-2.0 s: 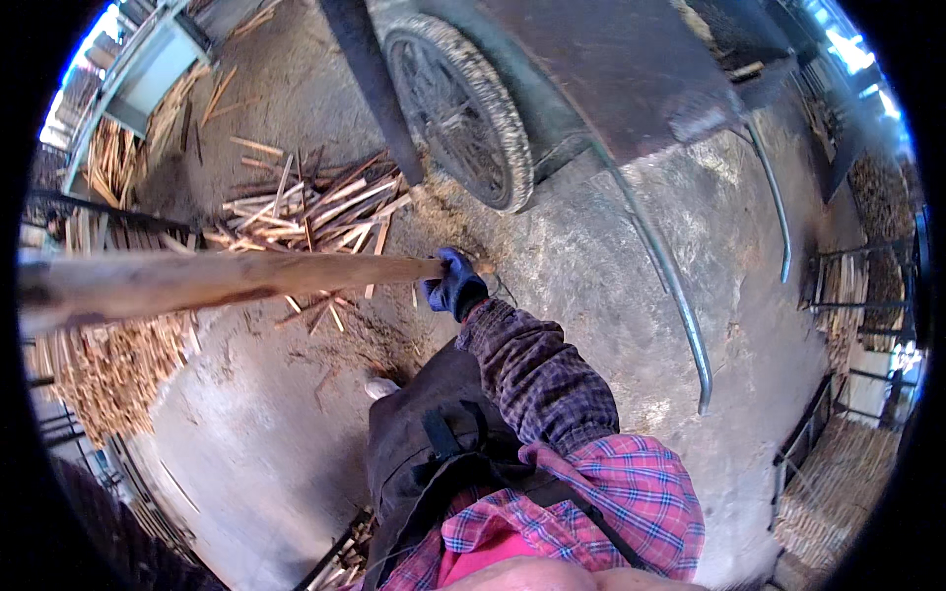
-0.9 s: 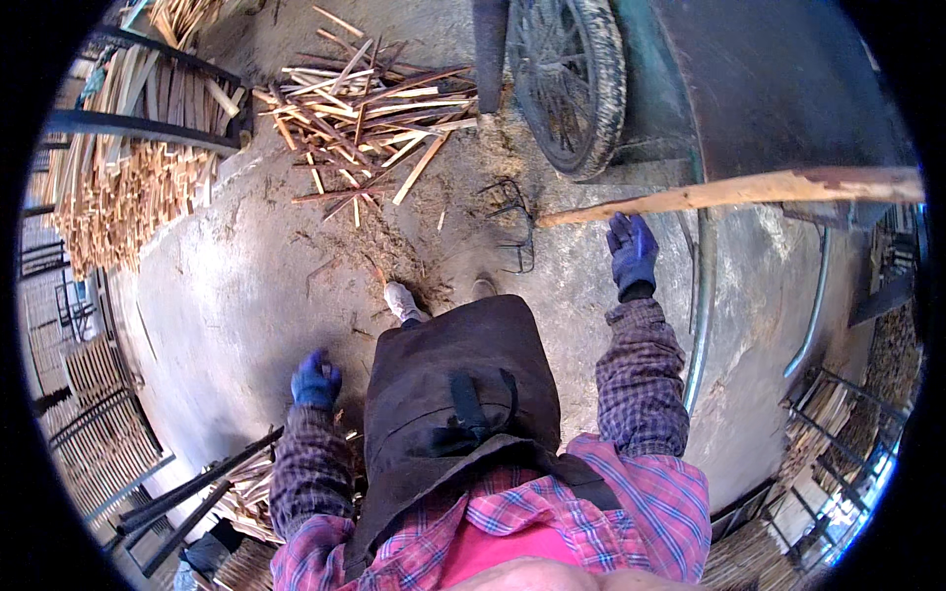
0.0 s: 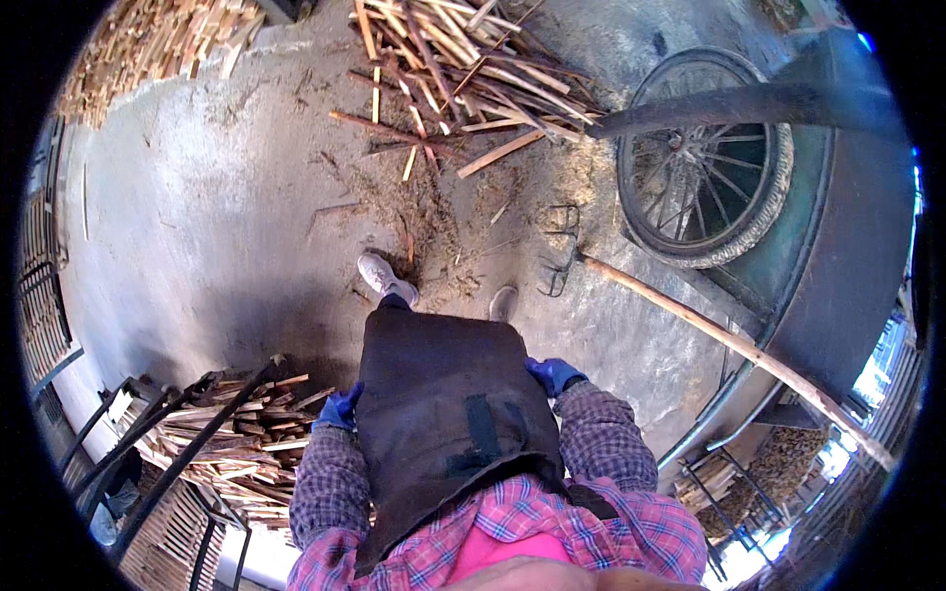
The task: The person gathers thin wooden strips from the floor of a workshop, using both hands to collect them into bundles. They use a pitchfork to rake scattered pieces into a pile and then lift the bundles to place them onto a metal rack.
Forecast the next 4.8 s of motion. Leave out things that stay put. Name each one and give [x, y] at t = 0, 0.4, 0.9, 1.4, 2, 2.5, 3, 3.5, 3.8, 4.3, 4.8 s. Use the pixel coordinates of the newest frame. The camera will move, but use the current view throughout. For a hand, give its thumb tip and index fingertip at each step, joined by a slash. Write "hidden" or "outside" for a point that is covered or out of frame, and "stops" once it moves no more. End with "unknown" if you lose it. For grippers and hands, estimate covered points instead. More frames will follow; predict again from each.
large bundle of wooden strips: hidden hidden [397, 141] [390, 139] [372, 163] [384, 167] [398, 157] [410, 139] [413, 139] [409, 137] [380, 171]
bark-covered wooden strips: [500, 152] [500, 152] [500, 152] [494, 161] [445, 144] [475, 111] [494, 103] [477, 105] [477, 107] [473, 107] [477, 118]
left hand: [357, 384]/[363, 397] [349, 410]/[353, 419] [395, 168]/[372, 165] [406, 137]/[378, 136] [373, 154]/[355, 150] [393, 163]/[382, 153] [419, 152]/[386, 157] [437, 138]/[401, 139] [429, 135]/[401, 135] [428, 136]/[400, 132] [392, 171]/[372, 167]
right hand: [526, 362]/[533, 374] [513, 372]/[519, 387] [510, 186]/[516, 159] [503, 163]/[497, 146] [462, 156]/[462, 140] [474, 140]/[478, 132] [490, 135]/[500, 124] [512, 145]/[522, 127] [514, 145]/[521, 129] [513, 147]/[521, 130] [518, 166]/[526, 150]

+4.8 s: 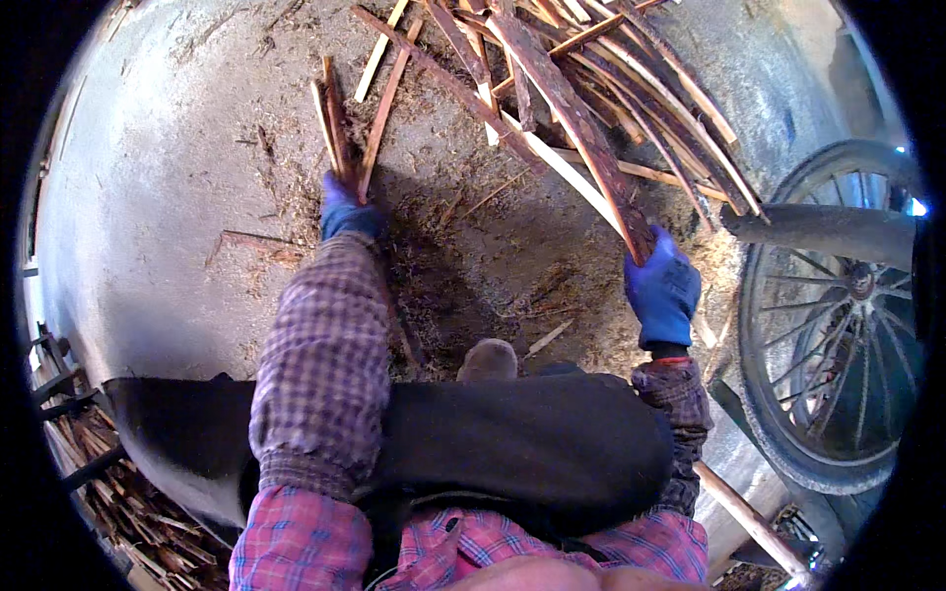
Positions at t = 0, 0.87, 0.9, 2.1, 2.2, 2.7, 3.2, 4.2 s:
large bundle of wooden strips: [352, 185] [309, 257] [308, 260] [271, 218] [270, 216] [271, 212] [340, 200] [361, 180]
bark-covered wooden strips: [579, 133] [626, 198] [631, 203] [346, 74] [330, 96] [360, 133] [369, 169] hidden
handful of long wooden strips: hidden hidden hidden hidden hidden hidden [430, 19] outside
left hand: [376, 192]/[342, 173] [317, 253]/[320, 243] [317, 251]/[318, 240] [293, 203]/[280, 200] [294, 203]/[282, 200] [298, 203]/[289, 197] [383, 220]/[374, 201] [399, 216]/[369, 192]
right hand: [634, 259]/[657, 231] [746, 310]/[766, 260] [747, 307]/[767, 259] [351, 118]/[378, 84] [347, 140]/[367, 90] [407, 215]/[436, 171] [382, 293]/[401, 236] [510, 87]/[535, 36]

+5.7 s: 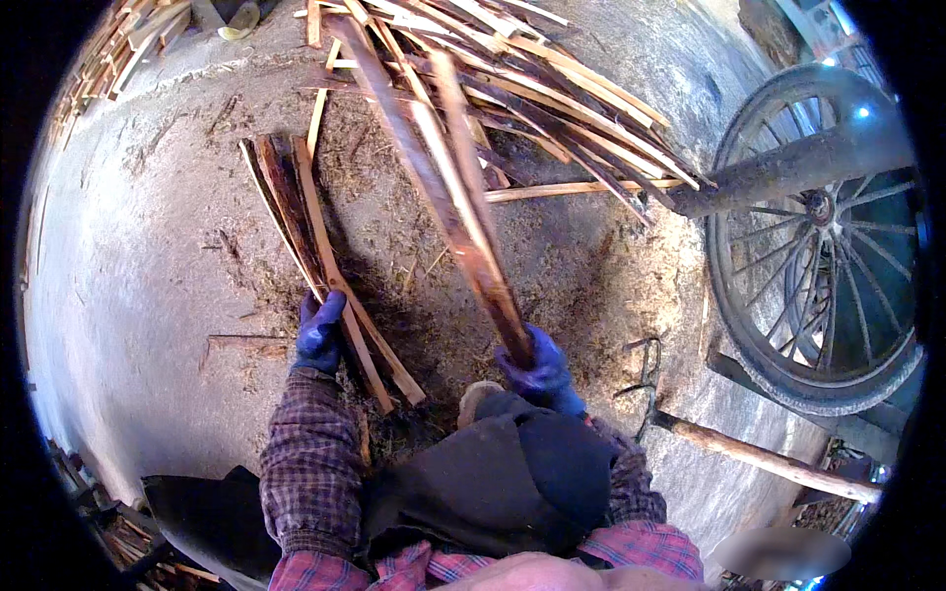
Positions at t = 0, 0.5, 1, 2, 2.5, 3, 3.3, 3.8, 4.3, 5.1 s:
large bundle of wooden strips: [318, 266] [333, 262] [338, 266] [323, 276] [334, 268] [335, 257] [335, 264] [337, 260] [334, 265] [329, 264]
handful of long wooden strips: [451, 207] [347, 271] hidden hidden hidden hidden hidden hidden hidden hidden
handful of pale and dark strips: hidden hidden [553, 110] [555, 129] [536, 121] [508, 182] [532, 263] [580, 329] [638, 334] [379, 172]
left hand: [337, 294]/[333, 280] [349, 272]/[345, 269] [344, 284]/[346, 277] [334, 304]/[335, 297] [357, 283]/[341, 277] [365, 274]/[342, 269] [365, 273]/[332, 276] [355, 276]/[346, 264] [352, 271]/[352, 261] [332, 282]/[348, 271]
right hand: [497, 353]/[511, 325] [382, 340]/[392, 291] [586, 160]/[616, 110] [588, 174]/[602, 133] [574, 196]/[593, 164] [521, 266]/[548, 234] [541, 363]/[569, 337] [594, 450]/[609, 431] [625, 459]/[644, 432] [395, 273]/[419, 251]

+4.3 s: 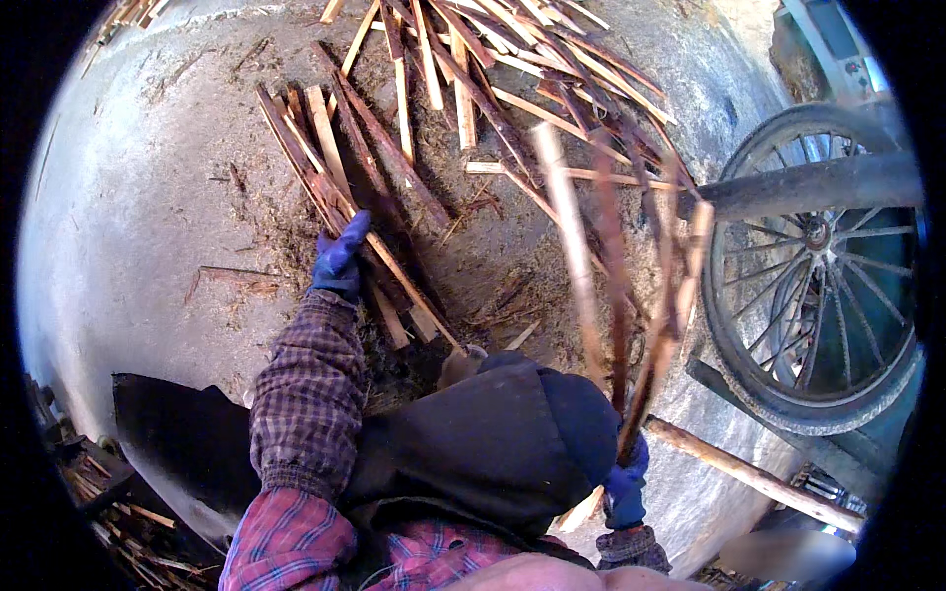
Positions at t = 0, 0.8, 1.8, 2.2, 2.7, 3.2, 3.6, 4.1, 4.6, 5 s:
large bundle of wooden strips: [340, 211] [336, 210] [342, 213] [335, 214] [346, 211] [335, 213] [343, 202] [343, 201] [322, 203] [332, 202]
handful of pale and dark strips: [628, 318] [400, 127] hidden hidden hidden hidden hidden hidden hidden hidden
pair of pale wooden strips: hidden [478, 98] [461, 123] [485, 101] [533, 179] [622, 176] [665, 179] [393, 146] [351, 203] [352, 154]
left hand: [357, 218]/[358, 211] [336, 227]/[353, 221] [339, 218]/[351, 225] [327, 219]/[341, 223] [335, 210]/[345, 215] [334, 206]/[348, 210] [345, 202]/[356, 204] [340, 206]/[354, 204] [331, 229]/[328, 227] [331, 247]/[335, 237]
right hand: [600, 442]/[622, 419] [400, 224]/[427, 207] [557, 134]/[554, 104] [584, 163]/[587, 148] [592, 264]/[617, 224] [724, 237]/[716, 190] [809, 267]/[804, 212] [388, 196]/[430, 160] [346, 230]/[387, 213] [426, 83]/[490, 51]

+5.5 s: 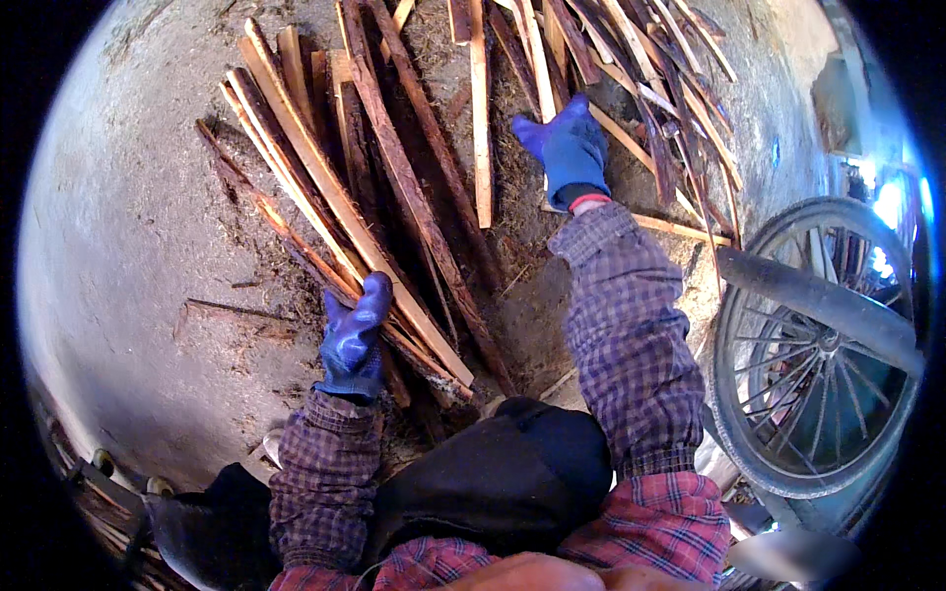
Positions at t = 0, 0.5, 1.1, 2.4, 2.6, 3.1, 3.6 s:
large bundle of wooden strips: [347, 222] [360, 216] [359, 254] [372, 254] [344, 241] [354, 228] [351, 230]
handful of pale wooden strips: [540, 66] [569, 86] [529, 223] [450, 278] [382, 267] hidden hidden
short pale wooden strip: hidden hidden [381, 26] [381, 26] [381, 26] [381, 26] [464, 26]
left hand: [370, 302]/[362, 270] [364, 266]/[351, 250] [360, 265]/[358, 240] [348, 261]/[374, 240] [340, 271]/[348, 257] [382, 282]/[345, 258] [377, 282]/[350, 260]
right hand: [531, 119]/[582, 103] [548, 170]/[569, 158] [555, 367]/[576, 331] [466, 372]/[489, 270] [380, 348]/[441, 253] [385, 76]/[428, 72] [543, 99]/[550, 102]

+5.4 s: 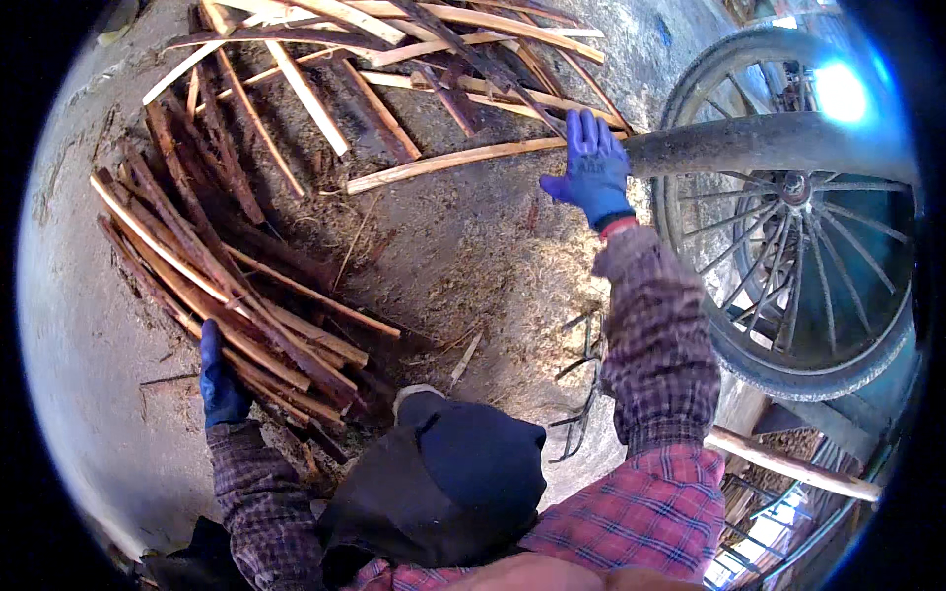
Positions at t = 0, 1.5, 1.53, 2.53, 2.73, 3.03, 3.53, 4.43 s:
large bundle of wooden strips: [229, 303] [233, 283] [236, 282] [230, 277] [223, 281] [226, 271] [225, 267] [219, 281]
handful of thin wooden strips: [473, 155] [521, 180] [528, 186] [298, 117] [238, 211] [248, 219] hidden hidden
left hand: [210, 329]/[229, 312] [211, 322]/[224, 301] [213, 318]/[228, 299] [218, 319]/[225, 295] [228, 320]/[227, 302] [229, 322]/[222, 315] [231, 320]/[221, 313] [219, 325]/[231, 310]
right hand: [546, 172]/[576, 107] [565, 172]/[566, 155] [572, 178]/[573, 162] [222, 169]/[261, 124] [216, 267]/[254, 198] [240, 165]/[281, 114] [236, 157]/[247, 148] [260, 169]/[279, 155]

